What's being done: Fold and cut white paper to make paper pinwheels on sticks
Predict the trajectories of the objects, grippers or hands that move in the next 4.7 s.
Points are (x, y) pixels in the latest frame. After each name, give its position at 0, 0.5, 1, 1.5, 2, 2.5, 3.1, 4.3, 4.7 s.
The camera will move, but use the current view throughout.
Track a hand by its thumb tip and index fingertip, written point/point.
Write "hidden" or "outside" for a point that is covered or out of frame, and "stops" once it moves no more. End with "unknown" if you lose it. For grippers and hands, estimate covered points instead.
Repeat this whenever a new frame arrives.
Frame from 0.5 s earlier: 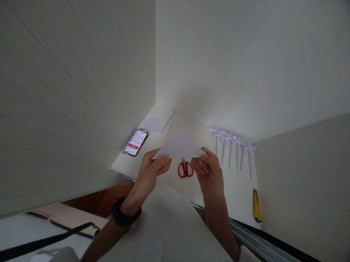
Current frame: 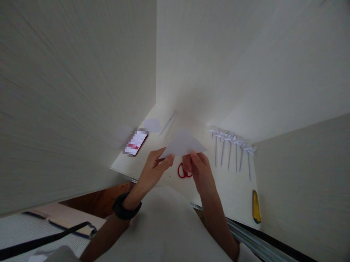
white paper square folded diagonally: (183, 144) (187, 149) (193, 146) (195, 149) (186, 148) (189, 151) (186, 158) (179, 154) (178, 153)
left hand: (175, 154)/(169, 165) (176, 151)/(171, 170) (183, 158)/(178, 166) (178, 152)/(175, 166) (177, 153)/(175, 162) (181, 154)/(178, 163) (182, 153)/(180, 165) (177, 159)/(183, 163) (169, 160)/(174, 157)
right hand: (192, 149)/(190, 166) (192, 149)/(193, 157) (185, 157)/(185, 144) (187, 158)/(187, 158) (185, 159)/(184, 165) (198, 153)/(204, 139) (190, 158)/(193, 144) (193, 161)/(182, 155) (194, 161)/(180, 157)

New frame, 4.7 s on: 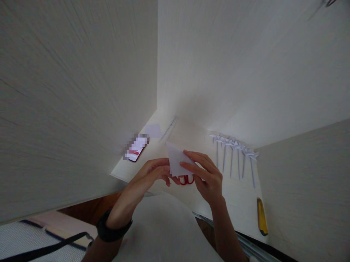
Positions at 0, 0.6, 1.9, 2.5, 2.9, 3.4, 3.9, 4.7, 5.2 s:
white paper square folded diagonally: (178, 160) (179, 159) (182, 153) (186, 151) (187, 152) (187, 153) (187, 154) (183, 154) (183, 156)
left hand: (169, 167)/(174, 163) (179, 167)/(185, 170) (181, 162)/(172, 159) (183, 169)/(179, 170) (186, 170)/(181, 172) (185, 169)/(182, 173) (184, 167)/(182, 172) (179, 166)/(178, 172) (177, 164)/(177, 173)
right hand: (194, 168)/(180, 164) (194, 165)/(180, 160) (178, 159)/(176, 158) (183, 157)/(180, 161) (183, 158)/(183, 165) (183, 159)/(183, 165) (183, 160)/(181, 162) (194, 155)/(194, 157) (194, 155)/(194, 154)

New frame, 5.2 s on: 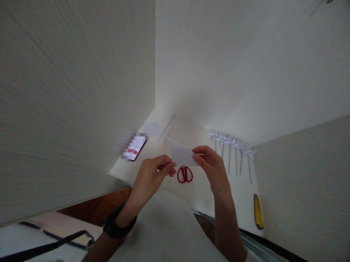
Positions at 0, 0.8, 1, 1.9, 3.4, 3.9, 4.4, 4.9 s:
white paper square folded diagonally: (182, 155) (183, 162) (184, 162) (184, 163) (181, 156) (179, 154) (177, 154) (175, 153)
left hand: (176, 163)/(175, 172) (172, 166)/(172, 174) (172, 166)/(172, 174) (174, 168)/(172, 176) (172, 162)/(171, 170) (171, 161)/(170, 168) (168, 162)/(166, 169) (167, 162)/(165, 169)
right hand: (193, 154)/(193, 153) (189, 159)/(189, 161) stops

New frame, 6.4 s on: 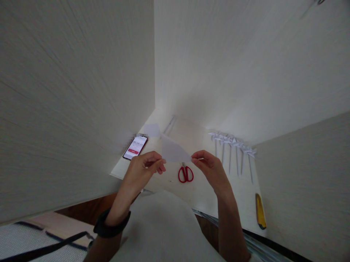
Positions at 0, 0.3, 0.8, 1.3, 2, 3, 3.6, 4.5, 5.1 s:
white paper square folded diagonally: (173, 151) (174, 151) (182, 158) (182, 160) (184, 164) (188, 168) (190, 171) (185, 164) (186, 162)
left hand: (166, 160)/(164, 167) (167, 161)/(165, 168) (174, 165)/(173, 174) (171, 167)/(170, 175) (168, 167)/(169, 175) (173, 170)/(174, 178) (174, 171)/(175, 179) (171, 168)/(172, 175) (170, 164)/(170, 169)
right hand: (192, 159)/(192, 159) (193, 158)/(194, 159) (186, 153)/(187, 156) (184, 154)/(186, 154) (186, 153)/(188, 155) (187, 152)/(190, 154) (190, 151)/(193, 153) (188, 158)/(191, 158) (192, 158)/(193, 158)

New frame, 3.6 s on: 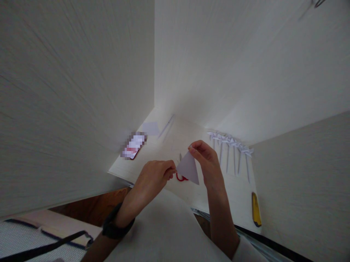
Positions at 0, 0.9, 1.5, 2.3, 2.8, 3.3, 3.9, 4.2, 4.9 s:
white paper square folded diagonally: (188, 168) (183, 162) (184, 160) (186, 167) (185, 158) (182, 156) (181, 161) (182, 163) (185, 157)
left hand: (173, 169)/(174, 176) (170, 165)/(170, 173) (169, 162)/(168, 166) (170, 165)/(177, 159) (170, 152)/(173, 156) (173, 155)/(170, 162) (172, 155)/(170, 156) (171, 157)/(168, 162) (169, 155)/(168, 156)
right hand: (189, 148)/(191, 151) (186, 156)/(189, 156) (190, 156)/(191, 156) (192, 156)/(189, 173) (188, 155)/(185, 166) (187, 156)/(187, 172) (185, 161)/(186, 176) (190, 158)/(192, 173) (194, 157)/(184, 156)

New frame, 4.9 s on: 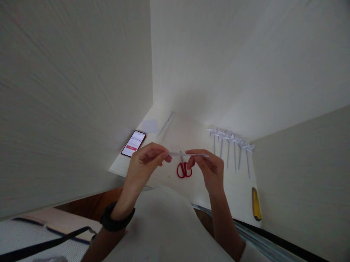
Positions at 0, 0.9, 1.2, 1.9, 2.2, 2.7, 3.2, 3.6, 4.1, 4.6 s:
white paper square folded diagonally: (185, 154) (176, 163) (170, 153) (148, 143) (144, 143) (143, 142) (138, 139) (132, 137) (131, 136) (135, 136)
red-handled scissors: (183, 167) (183, 167) (183, 167) (183, 167) (183, 167) (183, 168) (180, 162) (184, 158) (169, 170) (169, 171)
left hand: (168, 153)/(167, 154) (166, 158)/(170, 159) (168, 155)/(166, 149) (164, 146)/(159, 146) (170, 152)/(165, 151) (169, 150)/(164, 148) (167, 151)/(160, 147) (161, 150)/(156, 148) (162, 149)/(157, 144) (162, 150)/(157, 144)
right hand: (194, 154)/(184, 153) (188, 152)/(189, 152) (187, 147)/(190, 150) (175, 153)/(177, 158) (174, 154)/(175, 158) (181, 170)/(184, 167) (177, 161)/(178, 163) (193, 161)/(179, 162) (167, 175)/(170, 174) (165, 174)/(169, 174)

